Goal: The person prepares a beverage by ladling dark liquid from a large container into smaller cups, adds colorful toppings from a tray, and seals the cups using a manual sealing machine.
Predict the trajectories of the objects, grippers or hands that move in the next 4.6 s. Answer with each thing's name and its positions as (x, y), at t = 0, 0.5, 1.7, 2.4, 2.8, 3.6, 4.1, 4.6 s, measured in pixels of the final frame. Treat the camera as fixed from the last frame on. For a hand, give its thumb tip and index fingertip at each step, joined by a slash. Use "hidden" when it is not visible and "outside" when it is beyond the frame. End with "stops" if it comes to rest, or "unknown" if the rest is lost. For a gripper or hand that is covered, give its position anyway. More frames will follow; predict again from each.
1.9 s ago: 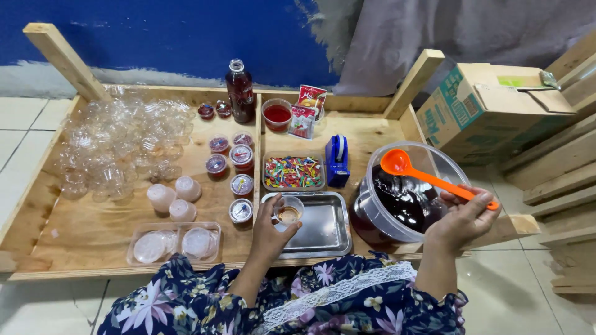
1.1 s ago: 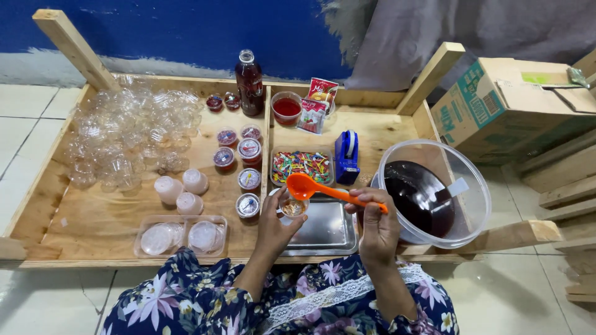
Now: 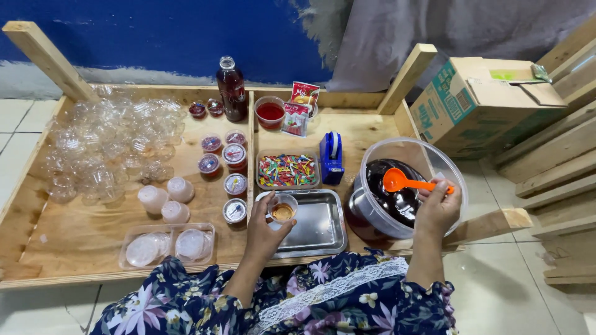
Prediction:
orange plastic ladle: (413, 184) (416, 183) (360, 179) (316, 190) (416, 172) (416, 188) (427, 180) (347, 184)
right hand: (446, 181)/(439, 180) (463, 189)/(453, 185) (427, 187)/(412, 183) (370, 198)/(353, 196) (471, 190)/(459, 185) (454, 186)/(445, 186) (483, 194)/(471, 192) (411, 187)/(397, 186)

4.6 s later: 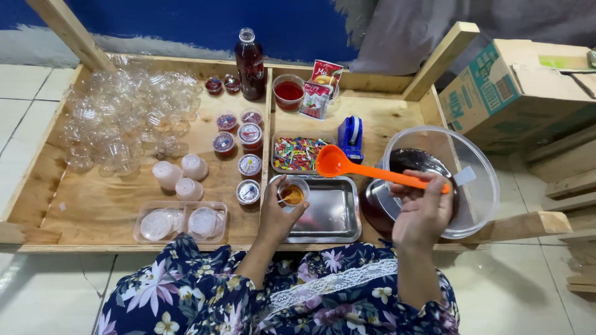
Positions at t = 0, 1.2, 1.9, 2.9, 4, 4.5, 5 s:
orange plastic ladle: (371, 172) (445, 180) (455, 170) (357, 171) (455, 181) (391, 171) (323, 181)
left hand: (307, 204)/(284, 174) (312, 210)/(299, 178) (309, 208)/(291, 178) (305, 206)/(283, 175) (311, 210)/(294, 178) (306, 204)/(283, 177) (305, 205)/(282, 177)
right hand: (442, 180)/(425, 178) (488, 180)/(475, 181) (529, 198)/(506, 193) (423, 186)/(403, 182) (515, 192)/(501, 190) (469, 187)/(450, 182) (361, 203)/(347, 200)

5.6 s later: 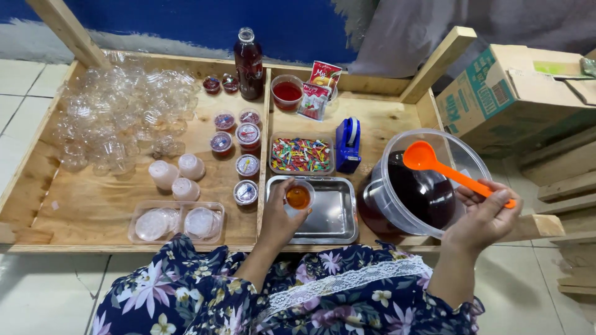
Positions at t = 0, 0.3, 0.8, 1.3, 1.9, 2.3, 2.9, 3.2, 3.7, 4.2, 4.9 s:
orange plastic ladle: (448, 172) (438, 183) (452, 180) (378, 174) (334, 179) (445, 170) (441, 185) (455, 177) (365, 177) (336, 180) (436, 186)
left hand: (310, 210)/(294, 179) (312, 211)/(298, 180) (309, 209)/(291, 179) (303, 206)/(281, 177) (303, 205)/(281, 176) (308, 207)/(290, 177) (311, 211)/(293, 180) (307, 208)/(288, 179) (305, 207)/(283, 178) (305, 206)/(282, 177) (308, 209)/(291, 179)
right hand: (507, 192)/(492, 187) (478, 183)/(466, 183) (520, 200)/(503, 197) (455, 188)/(435, 182) (388, 197)/(370, 193) (507, 193)/(492, 189) (491, 189)/(478, 189) (527, 203)/(508, 200) (437, 190)/(416, 187) (387, 206)/(368, 199) (478, 185)/(463, 187)

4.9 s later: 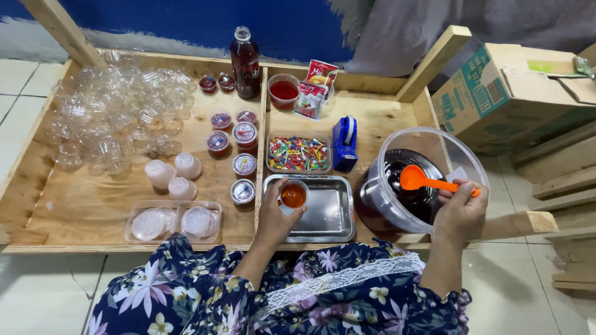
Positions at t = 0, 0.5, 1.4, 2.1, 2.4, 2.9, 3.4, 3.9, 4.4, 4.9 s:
orange plastic ladle: (432, 183) (434, 186) (381, 173) (322, 179) (336, 193) (331, 205) (327, 208) (332, 203) stops
left hand: (305, 208)/(288, 178) (306, 209)/(288, 178) (300, 207)/(280, 178) (296, 207)/(277, 178) (296, 209)/(280, 180) (297, 217)/(287, 189) (297, 216)/(287, 193) (298, 219)/(283, 189) (266, 190)/(257, 177) (193, 195)/(187, 194)
right hand: (473, 182)/(459, 184) (477, 186)/(464, 187) (454, 190)/(434, 185) (343, 207)/(335, 200) (349, 162)/(349, 163) (345, 177)/(355, 164) (340, 184)/(349, 170) (307, 199)/(305, 193) (285, 175)/(281, 168) (219, 205)/(212, 204)

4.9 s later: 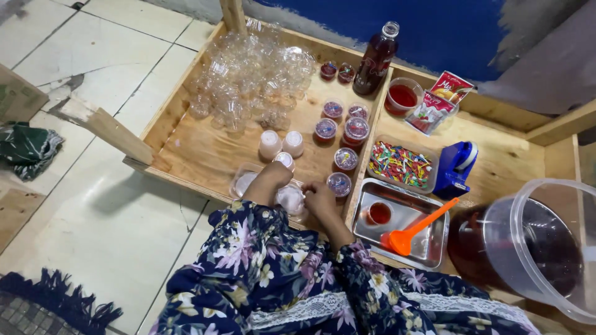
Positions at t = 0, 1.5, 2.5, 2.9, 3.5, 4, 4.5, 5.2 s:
small clear plastic cup: (378, 214) (378, 214) (382, 219) (379, 220) (388, 216) (399, 215) (401, 219) (397, 209)
round translucent cup lid: (290, 198) (292, 198) (388, 213) (376, 217) (386, 214) (397, 211) (399, 215) (396, 205)
left hand: (291, 174)/(284, 171) (285, 184)/(284, 181) (372, 217)/(368, 204) (372, 220)/(366, 208) (386, 219)/(379, 206) (401, 215)/(393, 204) (399, 217)/(395, 206) (403, 210)/(391, 207)
right hand: (309, 190)/(302, 188) (296, 199)/(298, 191) (393, 217)/(393, 209) (384, 219)/(385, 214) (393, 214)/(394, 210) (406, 217)/(405, 210) (399, 207)/(399, 202) (405, 203)/(405, 203)

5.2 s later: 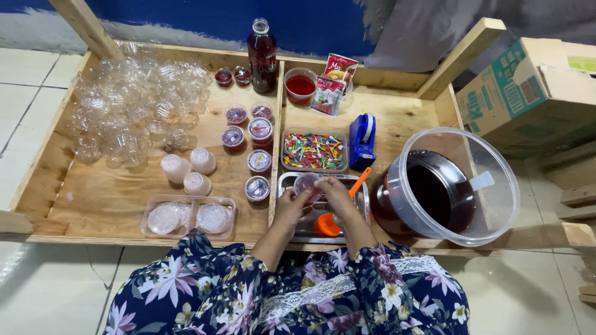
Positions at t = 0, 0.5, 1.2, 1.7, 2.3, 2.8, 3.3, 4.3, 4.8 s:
left hand: (313, 190)/(306, 190) (311, 194)/(311, 193) (311, 190)/(295, 187) (307, 193)/(302, 188) (308, 192)/(295, 183) (314, 190)/(300, 186) (307, 191)/(299, 184) (313, 193)/(298, 189) (310, 195)/(302, 188)

